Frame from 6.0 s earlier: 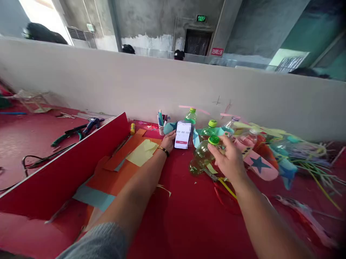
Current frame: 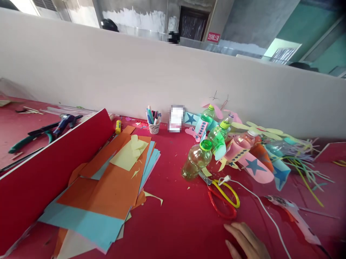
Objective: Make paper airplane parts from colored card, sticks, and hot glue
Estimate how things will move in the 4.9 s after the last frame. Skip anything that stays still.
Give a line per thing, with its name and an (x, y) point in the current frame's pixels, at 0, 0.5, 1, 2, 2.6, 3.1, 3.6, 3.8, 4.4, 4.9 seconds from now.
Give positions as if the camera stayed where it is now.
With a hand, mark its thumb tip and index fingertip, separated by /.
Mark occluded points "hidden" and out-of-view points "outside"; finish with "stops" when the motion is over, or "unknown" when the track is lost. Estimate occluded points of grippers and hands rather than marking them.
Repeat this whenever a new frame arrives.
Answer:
plain yellowish plastic bottle: (197, 160) (197, 160) (212, 161) hidden (252, 158) (240, 155) stops
large orange card sheet: (118, 184) (118, 184) (118, 184) (118, 184) (118, 184) (118, 184) (118, 184) (118, 184) (128, 194) (130, 200)
yellow rectangular card: (128, 155) (128, 155) (128, 155) (128, 155) (128, 155) (128, 155) (128, 155) (128, 155) (139, 166) (148, 173)
right hand: (230, 240)/(226, 226) (202, 183)/(214, 161) (201, 174)/(208, 161) unknown

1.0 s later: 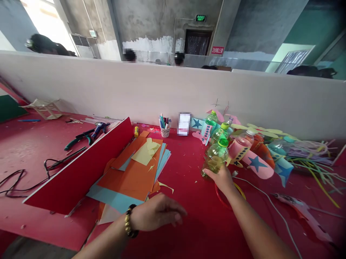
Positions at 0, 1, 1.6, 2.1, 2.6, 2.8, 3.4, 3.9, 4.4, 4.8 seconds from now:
plain yellowish plastic bottle: (215, 158) hidden (253, 156) (242, 154) stops
large orange card sheet: (137, 176) (137, 176) (137, 176) (137, 176) (137, 176) (137, 176) (145, 183) (147, 188) (152, 205) (158, 206)
yellow rectangular card: (145, 153) (145, 153) (145, 153) (145, 153) (145, 153) (145, 153) (153, 162) (161, 170) (167, 179) (172, 180)
left hand: (182, 215)/(189, 217) (192, 169)/(186, 152) unknown

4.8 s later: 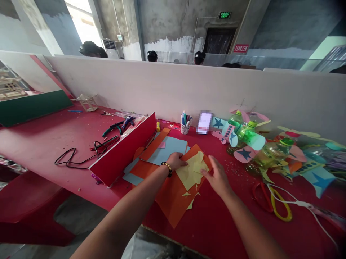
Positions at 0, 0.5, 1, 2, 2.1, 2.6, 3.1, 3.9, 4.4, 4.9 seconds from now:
large orange card sheet: (180, 193) (196, 193) (192, 183) (196, 176) (203, 179) (217, 175) (223, 174) (233, 172) stops
yellow rectangular card: (191, 173) (200, 173) (188, 164) (193, 159) (200, 162) (204, 166) (200, 164) (209, 173) (214, 172) (212, 169)
yellow oval card cutouts: (197, 160) (204, 154) (189, 149) (192, 145) (198, 147) (203, 149) (200, 148) (210, 157) (214, 157) (213, 154)
small orange card piece: hidden hidden hidden hidden hidden hidden (205, 134) (213, 154) stops
stack of blue and orange card sheets: (154, 158) (154, 158) (154, 158) (154, 158) (154, 158) (154, 158) (154, 158) (164, 157) (159, 157) (159, 157)
left hand: (189, 165)/(186, 162) (199, 161)/(199, 160) (192, 156)/(187, 151) (197, 152)/(191, 147) (204, 155)/(198, 149) (207, 157)/(203, 154) (203, 155)/(199, 153) (192, 158)/(194, 152) (185, 154)/(187, 148) (208, 164)/(204, 162)
right hand: (202, 169)/(209, 156) (211, 168)/(208, 165) (209, 159)/(203, 160) (258, 244)/(265, 255) (250, 209)/(248, 214) (221, 162)/(218, 163) (229, 164)/(236, 155) (215, 168)/(214, 163) (219, 167)/(220, 162) (220, 166)/(219, 159)

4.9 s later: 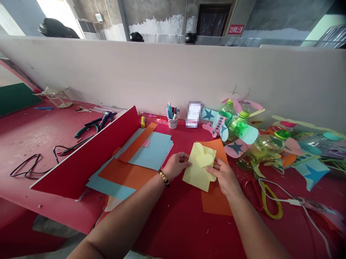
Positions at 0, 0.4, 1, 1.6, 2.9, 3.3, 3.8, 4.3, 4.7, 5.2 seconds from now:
yellow rectangular card: (198, 170) (198, 169) (196, 171) (214, 167) (215, 159) stops
yellow oval card cutouts: (200, 153) (202, 157) (198, 163) (181, 150) (203, 166) (205, 167) (201, 174) (200, 171) stops
left hand: (193, 164)/(190, 162) (194, 163)/(189, 161) (197, 166)/(193, 159) (182, 152)/(176, 151) (201, 167)/(196, 166) (199, 164)/(198, 167) (202, 171)/(199, 172) (202, 168)/(199, 170) (201, 166)/(199, 170) (202, 169)/(199, 169)
right hand: (207, 166)/(207, 157) (208, 165)/(208, 162) (208, 166)/(207, 163) (222, 162)/(224, 157) (211, 164)/(208, 170) (207, 167)/(206, 169) (208, 167)/(209, 169) (205, 169)/(205, 171) stops

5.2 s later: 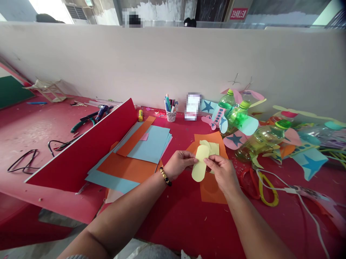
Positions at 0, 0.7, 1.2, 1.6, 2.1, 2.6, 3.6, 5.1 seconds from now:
yellow oval card cutouts: (200, 163) (199, 164) (200, 164) (200, 164) (199, 164) (215, 154) (231, 147) (219, 156)
small orange card piece: (192, 147) (192, 147) (192, 147) (192, 147) (192, 147) (195, 152) (189, 148) (204, 153)
left hand: (201, 160)/(198, 161) (201, 160)/(196, 161) (201, 161)/(197, 161) (201, 160)/(196, 161) (201, 160)/(196, 160) (194, 157)/(194, 153) (196, 169)/(197, 160) (192, 156)/(195, 158)
right hand: (205, 160)/(205, 164) (205, 161)/(204, 165) (205, 161)/(205, 165) (204, 160)/(204, 164) (204, 161)/(204, 165) (219, 153)/(219, 156) (234, 148)/(234, 148) (221, 156)/(220, 156)

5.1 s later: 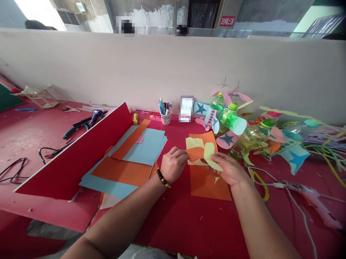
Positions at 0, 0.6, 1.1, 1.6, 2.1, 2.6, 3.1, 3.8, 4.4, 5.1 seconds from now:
yellow rectangular card: (195, 146) (195, 148) (195, 148) (191, 142) (187, 135) (184, 152) (189, 166) (194, 149) stops
yellow oval card cutouts: (211, 156) (210, 153) (209, 153) (208, 155) (207, 154) (204, 154) (203, 150) hidden hidden hidden
small orange card piece: (195, 153) (203, 158) (202, 156) (200, 155) (200, 153) hidden hidden hidden hidden hidden
left hand: (186, 157)/(190, 159) (193, 152)/(184, 142) (194, 151)/(189, 138) unknown
right hand: (213, 155)/(212, 155) (213, 152)/(213, 155) (212, 153)/(212, 156) (210, 153)/(212, 156) (210, 153)/(211, 156) (210, 151)/(212, 144) (205, 158)/(201, 155) (206, 157)/(203, 156) (201, 156)/(200, 159) (201, 157)/(201, 160)

